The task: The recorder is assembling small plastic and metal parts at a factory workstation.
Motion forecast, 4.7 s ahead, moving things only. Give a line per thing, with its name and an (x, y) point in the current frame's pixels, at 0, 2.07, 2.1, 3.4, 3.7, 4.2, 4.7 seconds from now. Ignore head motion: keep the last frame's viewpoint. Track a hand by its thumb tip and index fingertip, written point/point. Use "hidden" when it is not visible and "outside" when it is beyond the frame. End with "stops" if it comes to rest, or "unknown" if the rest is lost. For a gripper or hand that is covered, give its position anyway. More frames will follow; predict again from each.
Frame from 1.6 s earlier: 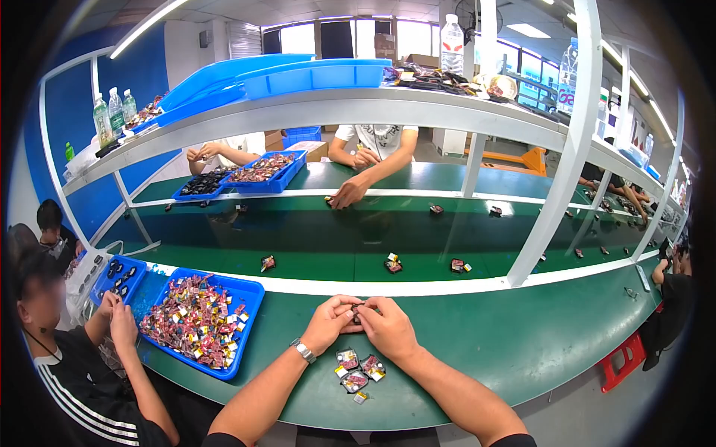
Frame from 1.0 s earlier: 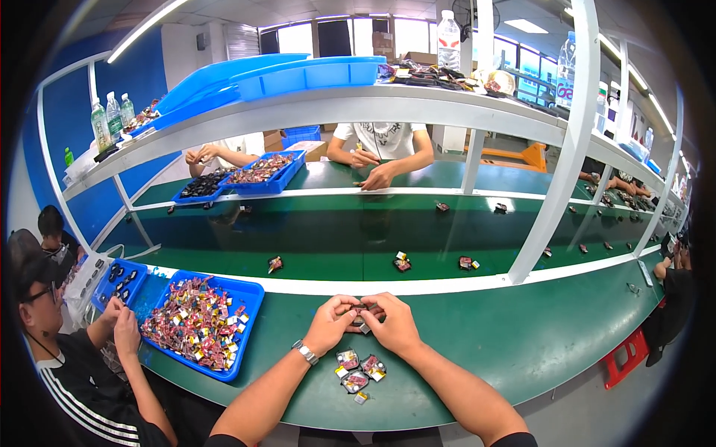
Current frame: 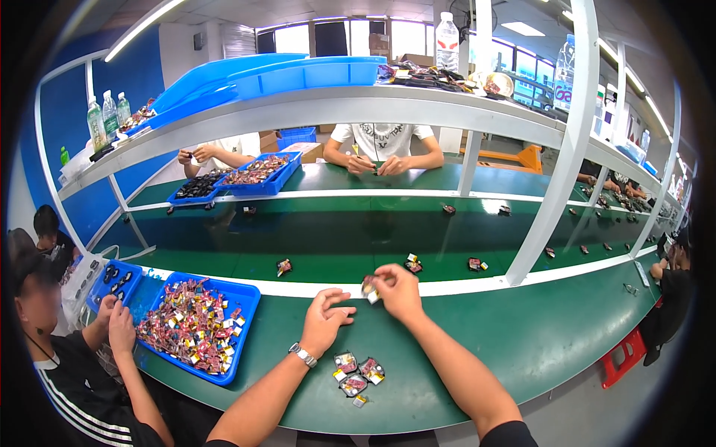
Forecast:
small black casing with red circuit board and battery: (370, 288) (413, 263) stops
small black casing with red circuit board and battery: (413, 265) (349, 309) (348, 309) (355, 330) (357, 328) stops
left hand: (345, 311)/(341, 293) (350, 311)/(357, 300) (349, 311)/(356, 299) (355, 323)/(362, 314) (353, 321)/(357, 316) (350, 318)/(356, 314) (350, 315)/(357, 306)
right hand: (376, 281)/(378, 274) (359, 313)/(360, 309) (359, 313)/(360, 309) (364, 330)/(360, 325) (364, 326)/(360, 322) (361, 325)/(359, 319) (358, 325)/(356, 318)

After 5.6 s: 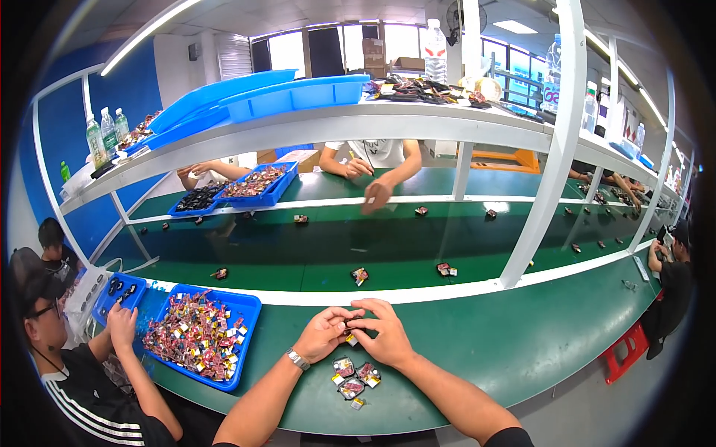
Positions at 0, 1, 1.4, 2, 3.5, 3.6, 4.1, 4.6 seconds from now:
small black casing with red circuit board and battery: (349, 331) (362, 321) (368, 320) (358, 319) (354, 322) (353, 323) (348, 298) (399, 274)
small black casing with red circuit board and battery: (360, 275) (360, 275) (360, 275) (360, 275) (360, 275) (360, 275) (360, 275) (416, 273)
left hand: (344, 324)/(348, 317) (340, 324)/(343, 317) (340, 326)/(342, 318) (343, 321)/(349, 310) (352, 323)/(355, 314) (348, 323)/(351, 314) (340, 314)/(335, 296) (341, 317)/(342, 306)
right hand: (355, 333)/(350, 324) (353, 333)/(347, 325) (356, 333)/(349, 326) (356, 330)/(354, 321) (360, 322)/(360, 312) (359, 324)/(358, 314) (368, 294)/(369, 289) (425, 275)/(441, 260)

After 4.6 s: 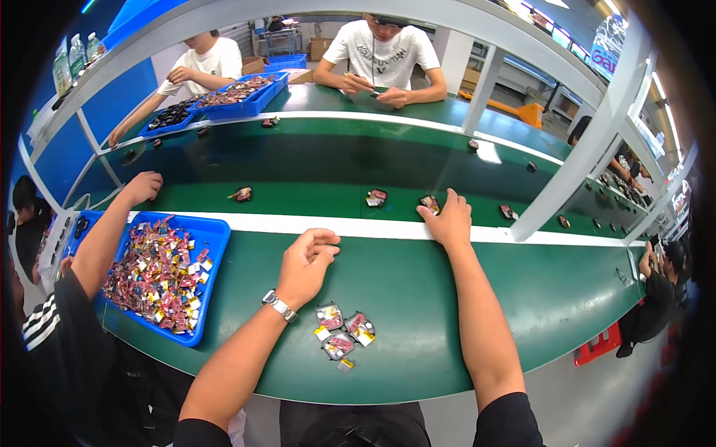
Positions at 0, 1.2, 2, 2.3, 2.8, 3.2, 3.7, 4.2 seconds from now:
small black casing with red circuit board and battery: (428, 206) (295, 312) (353, 314) (357, 304) (364, 311) (385, 317) (390, 325) (396, 328)
left hand: (330, 250)/(332, 237) (340, 257)/(350, 239) (340, 256)/(351, 242) (340, 256)/(351, 242) (347, 269)/(353, 243) (345, 263)/(353, 246) (343, 262)/(346, 250) (341, 261)/(344, 259)
right hand: (430, 209)/(449, 195) (363, 264)/(363, 256) (363, 267)/(362, 259) (361, 268)/(360, 260) (358, 265)/(356, 260) (355, 270)/(354, 267) (355, 265)/(352, 261) (353, 265)/(350, 263)

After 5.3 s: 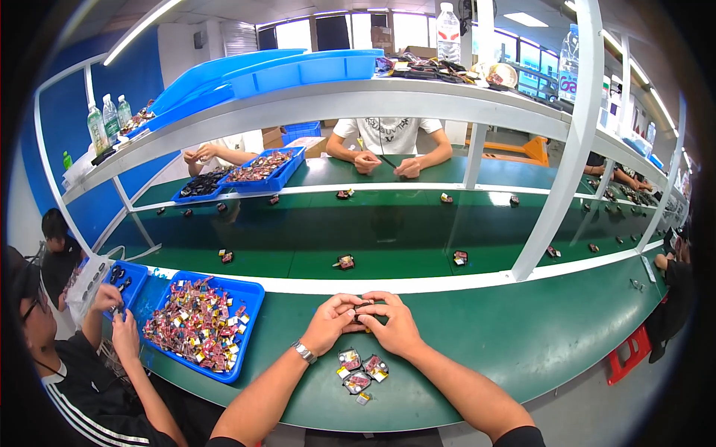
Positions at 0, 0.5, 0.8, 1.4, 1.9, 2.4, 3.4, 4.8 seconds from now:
small black casing with red circuit board and battery: (360, 313) (359, 311) (356, 311) (364, 312) (365, 313) (365, 313) (461, 256) (461, 256)
small black casing with red circuit board and battery: (345, 263) (345, 263) (345, 263) (345, 263) (345, 263) (345, 263) (357, 274) (337, 314)
right hand: (363, 319)/(360, 311) (364, 320)/(359, 310) (362, 319)/(355, 309) (366, 314)/(367, 307) (367, 312)/(368, 305) (366, 309)/(367, 302) (392, 280)/(395, 258) (372, 316)/(368, 309)

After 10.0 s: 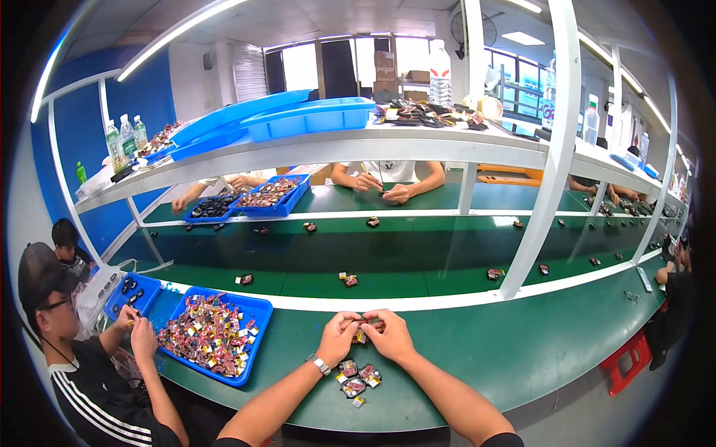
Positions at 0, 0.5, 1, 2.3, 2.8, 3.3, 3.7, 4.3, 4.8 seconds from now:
small black casing with red circuit board and battery: (361, 329) (374, 299) (428, 270) stops
small black casing with red circuit board and battery: (349, 280) (349, 280) (355, 278) (350, 321) (348, 322) (353, 322) stops
left hand: (356, 323)/(359, 318) (339, 313)/(343, 307) (341, 319)/(346, 318) (352, 328)/(358, 314) (352, 328)/(357, 317) (352, 330)/(357, 318) (353, 334)/(359, 320) (348, 326)/(355, 319) (347, 326)/(354, 320)
right hand: (365, 324)/(367, 317) (394, 297)/(399, 293) (361, 290)/(376, 275) (365, 330)/(359, 320) (364, 330)/(360, 321) (366, 334)/(363, 329) (364, 334)/(362, 329) (359, 334)/(357, 329) (357, 335)/(353, 327)

